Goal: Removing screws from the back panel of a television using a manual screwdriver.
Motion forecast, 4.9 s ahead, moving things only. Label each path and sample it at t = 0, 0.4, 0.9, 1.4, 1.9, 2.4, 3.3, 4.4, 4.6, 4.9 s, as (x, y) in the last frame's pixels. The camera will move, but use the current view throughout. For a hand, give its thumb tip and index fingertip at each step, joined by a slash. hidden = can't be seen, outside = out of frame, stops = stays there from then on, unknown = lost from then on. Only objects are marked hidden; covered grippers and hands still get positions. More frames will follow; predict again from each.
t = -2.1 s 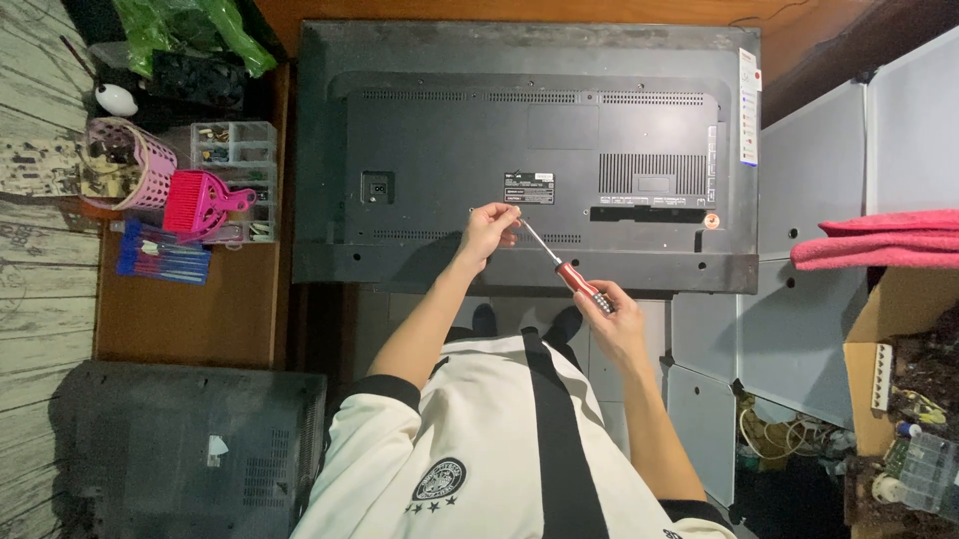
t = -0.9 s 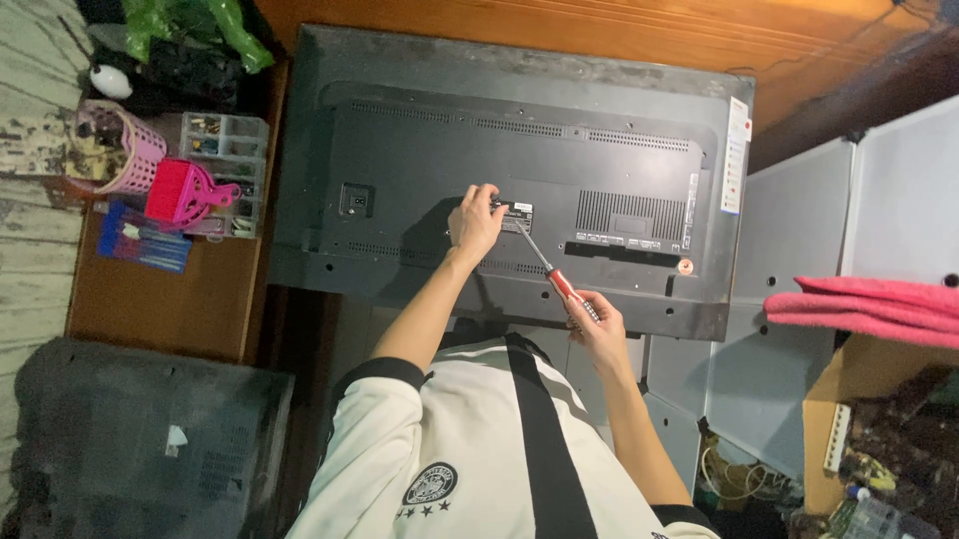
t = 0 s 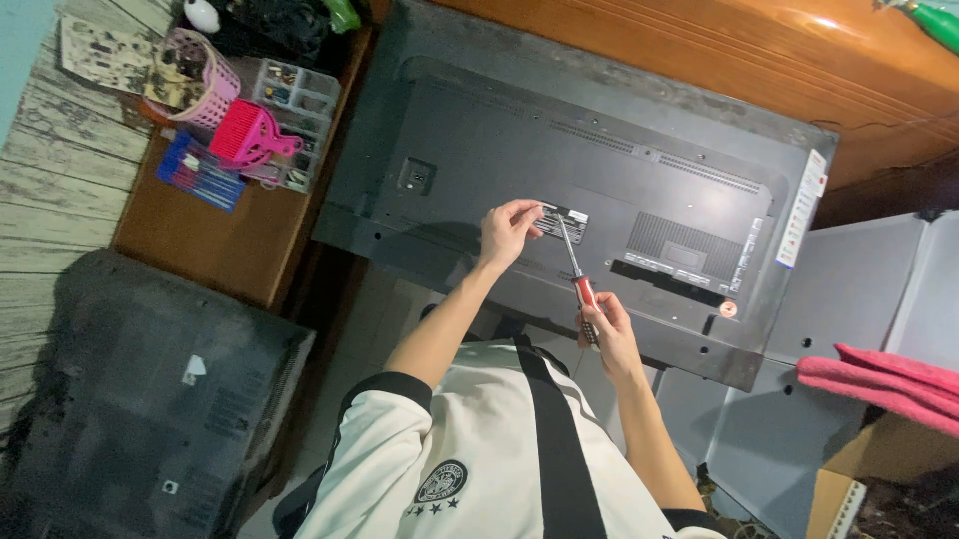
red-handled screwdriver: (583, 289) (513, 295) (454, 305) (431, 314) (436, 322) (455, 339) (451, 356) (455, 360) stops
left hand: (539, 210)/(542, 207) (474, 212)/(481, 212) (426, 223)/(436, 224) (405, 233)/(414, 233) (412, 242)/(422, 244) (431, 253)/(440, 254) (418, 277)/(422, 275) (416, 276)/(427, 274) (417, 278)/(427, 277) (421, 283)/(430, 282)
right hand: (585, 307)/(586, 303) (512, 311)/(513, 307) (451, 323)/(455, 318) (425, 334)/(433, 327) (433, 341)/(434, 340) (453, 358)/(455, 355) (449, 374)/(454, 368) (454, 379)/(460, 371) (456, 382)/(465, 373) (458, 384)/(467, 375)

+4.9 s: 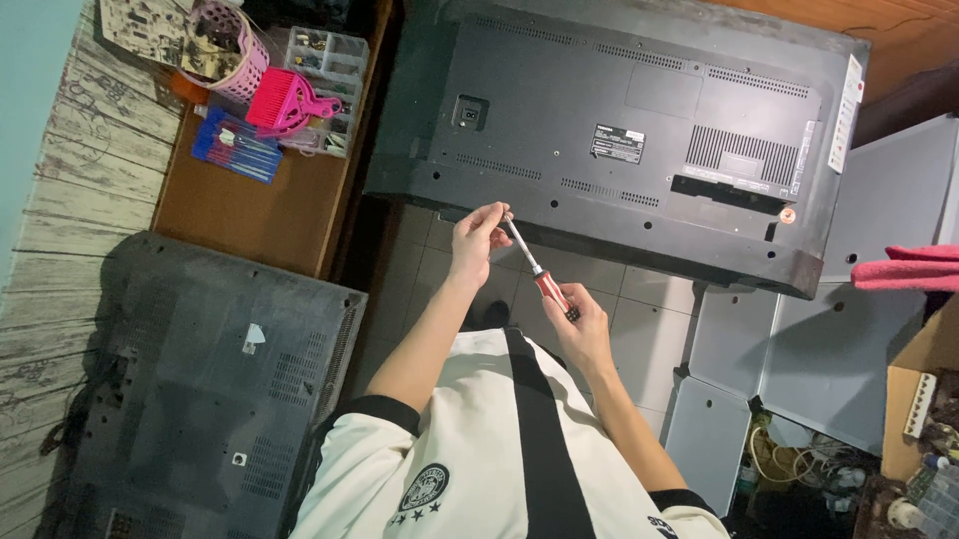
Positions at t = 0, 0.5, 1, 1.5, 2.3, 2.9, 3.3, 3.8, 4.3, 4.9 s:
red-handled screwdriver: (544, 281) (527, 284) (470, 283) (416, 271) (410, 269) stops
left hand: (499, 207)/(506, 207) (491, 214)/(501, 214) (444, 216)/(455, 217) (409, 206)/(420, 208) (418, 210)/(424, 212) stops
right hand: (549, 299)/(554, 294) (530, 299)/(521, 299) (467, 297)/(463, 298) (404, 282)/(406, 283) (401, 274)/(397, 277) stops

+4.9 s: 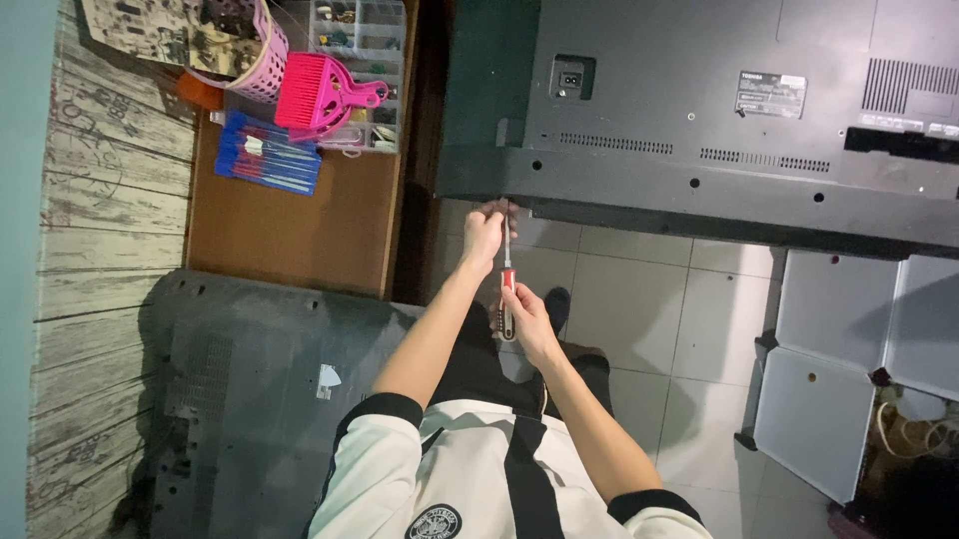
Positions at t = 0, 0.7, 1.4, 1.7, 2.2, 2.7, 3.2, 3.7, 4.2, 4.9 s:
right hand: (505, 288)/(494, 293) (497, 287)/(487, 291) (500, 288)/(490, 291) (504, 287)/(493, 293) (507, 287)/(496, 291) (509, 287)/(499, 293) (506, 285)/(490, 288) (496, 278)/(488, 286) (494, 280)/(483, 285) (497, 265)/(488, 283)

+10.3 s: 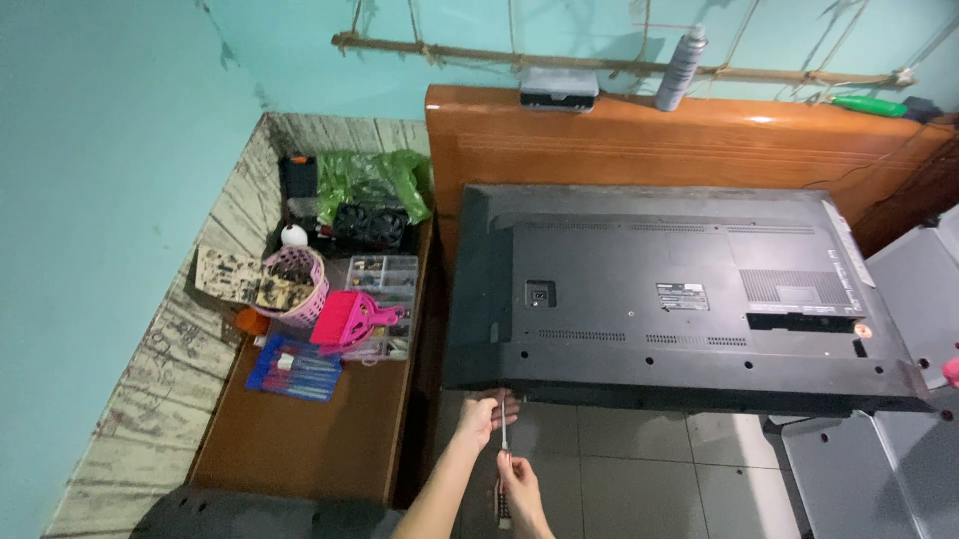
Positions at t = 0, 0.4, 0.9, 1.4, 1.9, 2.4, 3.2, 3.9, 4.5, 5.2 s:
left hand: (499, 402)/(509, 394) (500, 403)/(508, 395) (500, 403)/(505, 397) (502, 410)/(508, 401) (499, 410)/(509, 406) (499, 416)/(506, 421) (498, 409)/(504, 412) (508, 405)/(511, 401) stops
right hand: (502, 452)/(500, 466) (504, 442)/(496, 461) (493, 438)/(494, 451) (501, 423)/(500, 435) (499, 417)/(492, 430) (504, 423)/(494, 435) (503, 415)/(493, 426) (503, 419)/(500, 432) (499, 419)/(495, 432) (502, 409)/(498, 423)

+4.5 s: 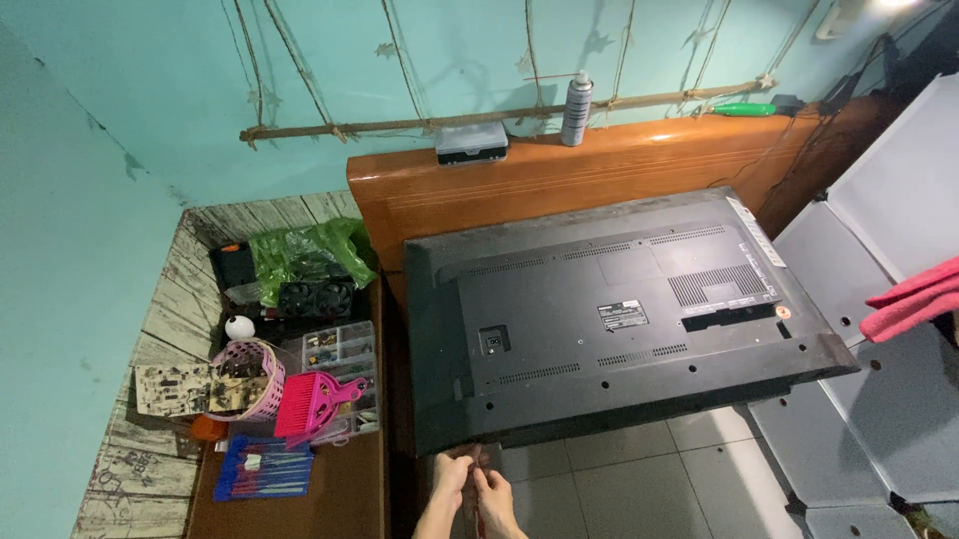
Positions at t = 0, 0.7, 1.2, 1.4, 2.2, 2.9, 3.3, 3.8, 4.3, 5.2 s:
red-handled screwdriver: (478, 494) (479, 499) (479, 501) (476, 513) (482, 506) (480, 508) (485, 512) stops
right hand: (477, 468)/(476, 483) (477, 459)/(476, 474) (476, 477)/(476, 498) (479, 471)/(469, 502) (465, 499)/(465, 513) (477, 500)/(479, 524) (479, 509)/(478, 531) (475, 505)/(476, 530) (476, 507)/(478, 522) (485, 508)/(481, 528)

